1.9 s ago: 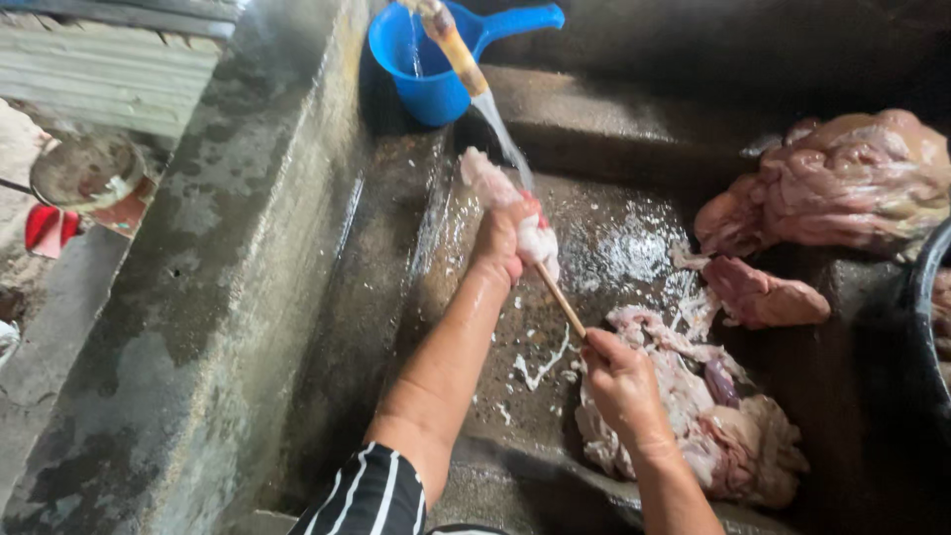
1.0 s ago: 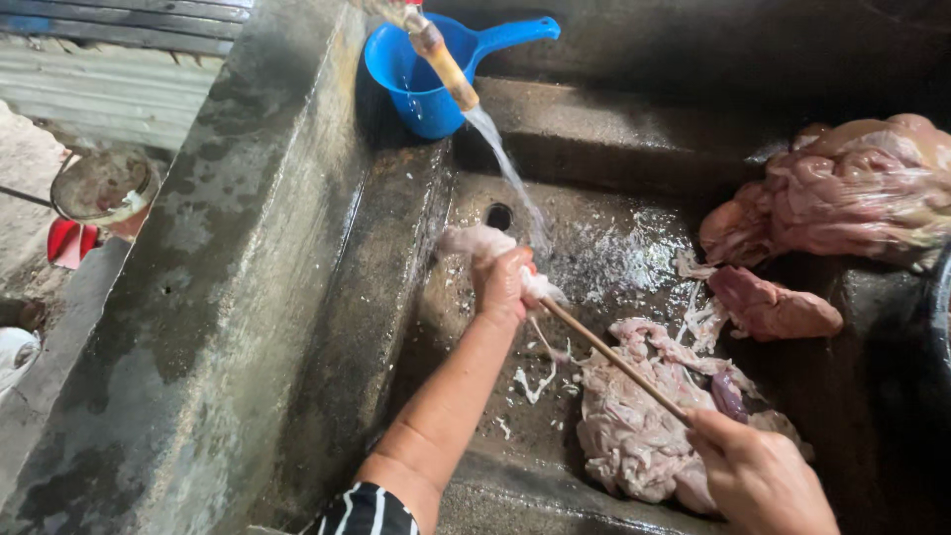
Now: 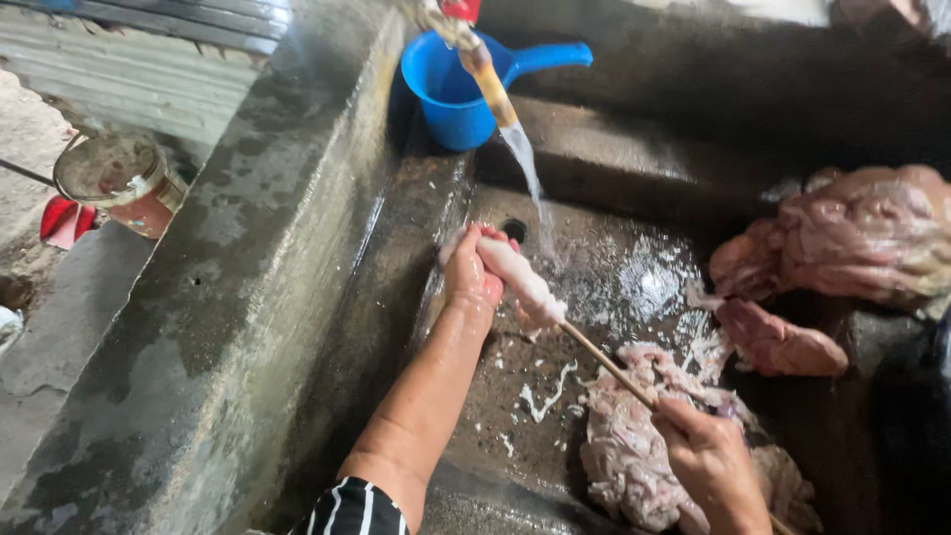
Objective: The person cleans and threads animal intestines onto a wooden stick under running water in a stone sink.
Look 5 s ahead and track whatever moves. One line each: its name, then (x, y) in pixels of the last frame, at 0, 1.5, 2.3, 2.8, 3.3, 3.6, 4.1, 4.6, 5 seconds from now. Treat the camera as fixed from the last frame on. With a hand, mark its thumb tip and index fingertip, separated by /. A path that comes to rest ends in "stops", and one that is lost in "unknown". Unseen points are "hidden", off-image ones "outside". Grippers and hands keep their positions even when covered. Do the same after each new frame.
long wooden stick: (624, 380) (609, 362) (617, 368) (610, 387) (635, 402) (635, 375) (624, 374) (655, 371) (647, 375)
pale pink length of intestine: (514, 272) (538, 258) (552, 282) (574, 311) (525, 283) (552, 263) (533, 267) (583, 269) (576, 280)
left hand: (479, 224)/(485, 231) (516, 209)/(513, 197) (513, 195)/(516, 192) (609, 310)/(593, 294) (536, 255)/(521, 252) (578, 270)/(591, 263) (497, 211)/(504, 206) (436, 100)/(390, 40) (470, 88)/(412, 43)
right hand: (660, 420)/(657, 410) (626, 399)/(628, 393) (625, 388)/(627, 380) (605, 385)/(604, 381) (672, 463)/(673, 454) (657, 413)/(656, 398) (643, 408)/(645, 399) (670, 405)/(669, 392) (663, 408)/(660, 397)

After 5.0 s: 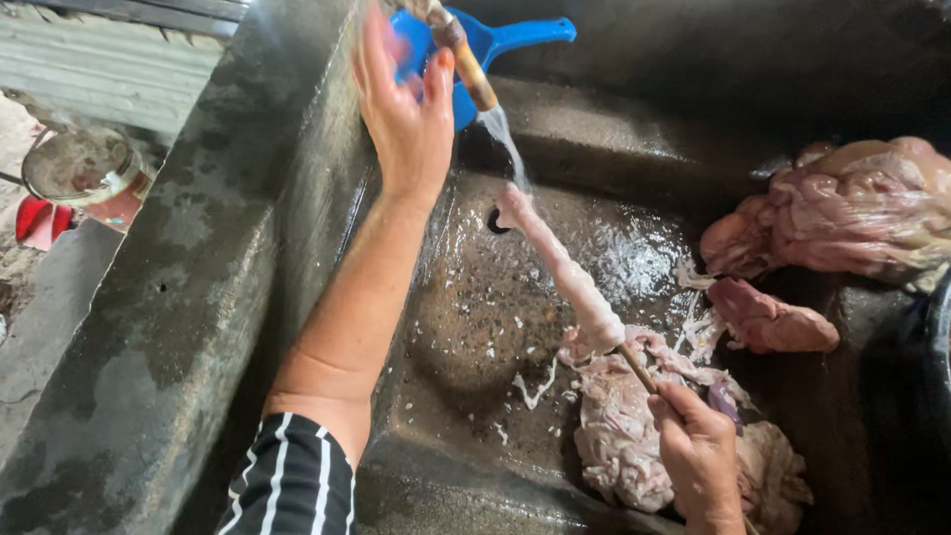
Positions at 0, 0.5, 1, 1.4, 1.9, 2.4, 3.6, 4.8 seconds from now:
long wooden stick: (637, 369) (639, 363) (625, 375) (611, 377) (657, 425) (646, 395) (632, 407) (603, 386)
pale pink length of intestine: (565, 270) (567, 262) (536, 272) (541, 285) (491, 287) (514, 271) (489, 300) (510, 292)
left hand: (443, 66)/(373, 16) (411, 68)/(372, 48) (451, 169)/(461, 155) (529, 245)/(531, 245) (507, 263)/(495, 261) (531, 268)/(543, 251) (447, 238)/(455, 243) (457, 237)/(479, 237)
right hand: (653, 403)/(651, 391) (657, 396)/(655, 384) (639, 398)/(643, 386) (616, 394)/(618, 385) (683, 455)/(683, 439) (668, 427)/(667, 406) (646, 428)/(649, 421) (612, 407)/(617, 402)

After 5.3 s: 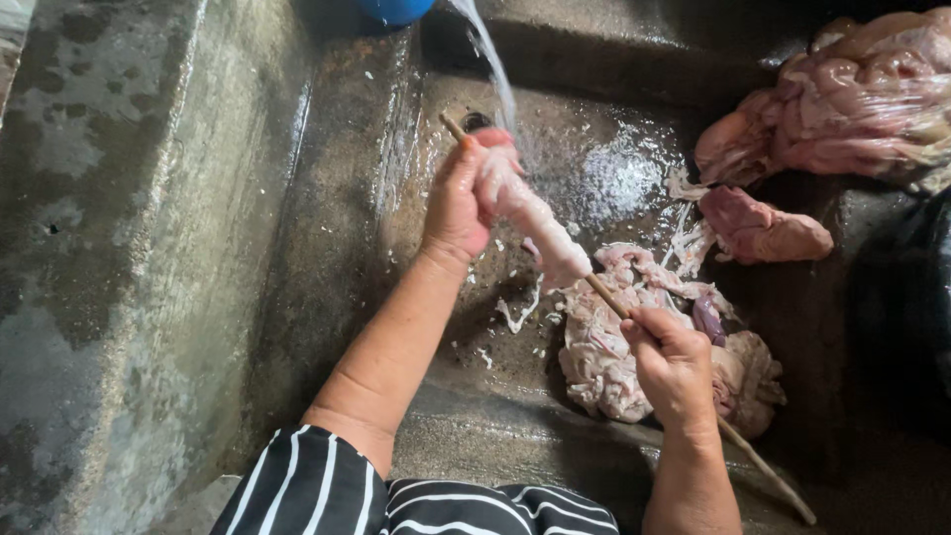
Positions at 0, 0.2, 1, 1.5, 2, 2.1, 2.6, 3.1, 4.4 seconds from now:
long wooden stick: (615, 305) (619, 311) (645, 388) (637, 427) (626, 440) (630, 444) (626, 451) (628, 455) (627, 442)
pale pink length of intestine: (532, 217) (540, 223) (508, 232) (478, 283) (502, 271) (516, 290) (492, 266) (503, 306) (513, 302)
left hand: (471, 137)/(501, 136) (477, 157)/(510, 159) (548, 237)/(540, 224) (414, 203)/(440, 203) (491, 245)/(499, 229) (493, 257)/(502, 237) (479, 236)/(470, 213) (443, 218)/(446, 197) (434, 228)/(461, 215)
right hand: (628, 328)/(630, 319) (628, 326)/(631, 316) (663, 420)/(662, 415) (657, 457)/(660, 438) (637, 468)/(640, 459) (643, 473)/(646, 458) (634, 475)/(640, 467) (640, 480)/(645, 465) (634, 463)/(641, 449)

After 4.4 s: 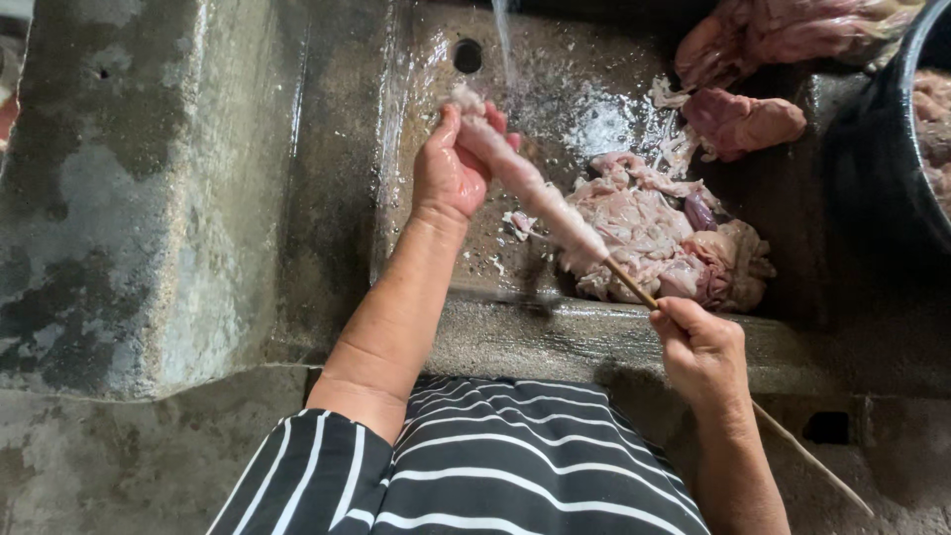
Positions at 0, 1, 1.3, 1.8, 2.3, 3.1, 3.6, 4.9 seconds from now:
long wooden stick: (645, 297) (666, 322) (670, 315) (646, 294) (633, 303) (631, 294) (629, 276) (613, 282)
pale pink length of intestine: (528, 181) (472, 158) (510, 171) (497, 156) (474, 161) (487, 150) (515, 141) (485, 161)
left hand: (453, 108)/(476, 99) (489, 136)/(485, 136) (526, 149)/(517, 141) (484, 128)/(504, 135) (445, 131)/(425, 115) (459, 114)/(467, 112) (491, 107)/(504, 96) (442, 97)/(454, 97)
right hand: (653, 313)/(658, 301) (697, 361)/(692, 341) (692, 341)/(689, 326) (663, 318)/(660, 298) (644, 325)/(647, 316) (639, 316)/(643, 309) (657, 317)/(653, 298) (628, 304)/(630, 290)

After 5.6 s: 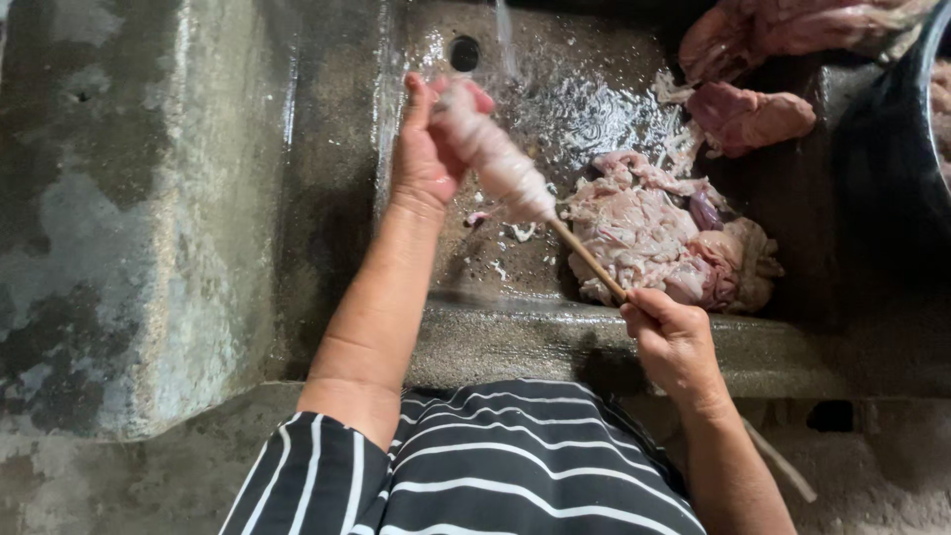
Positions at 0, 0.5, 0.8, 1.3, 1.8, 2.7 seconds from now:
long wooden stick: (611, 284) (581, 259) (528, 146) (514, 123) (526, 133) (502, 63)
pale pink length of intestine: (493, 156) (508, 168) (571, 213) (566, 214) (584, 226) (556, 163)
left hand: (429, 79)/(469, 81) (488, 112)/(499, 105) (568, 162)/(571, 154) (512, 127)/(521, 109) (540, 181)/(562, 165) (522, 114)/(539, 112)
right hand: (625, 307)/(621, 295) (603, 295)/(599, 285) (601, 271)/(586, 262) (604, 277)/(594, 268) (615, 278)/(605, 263) (590, 225)/(581, 222)

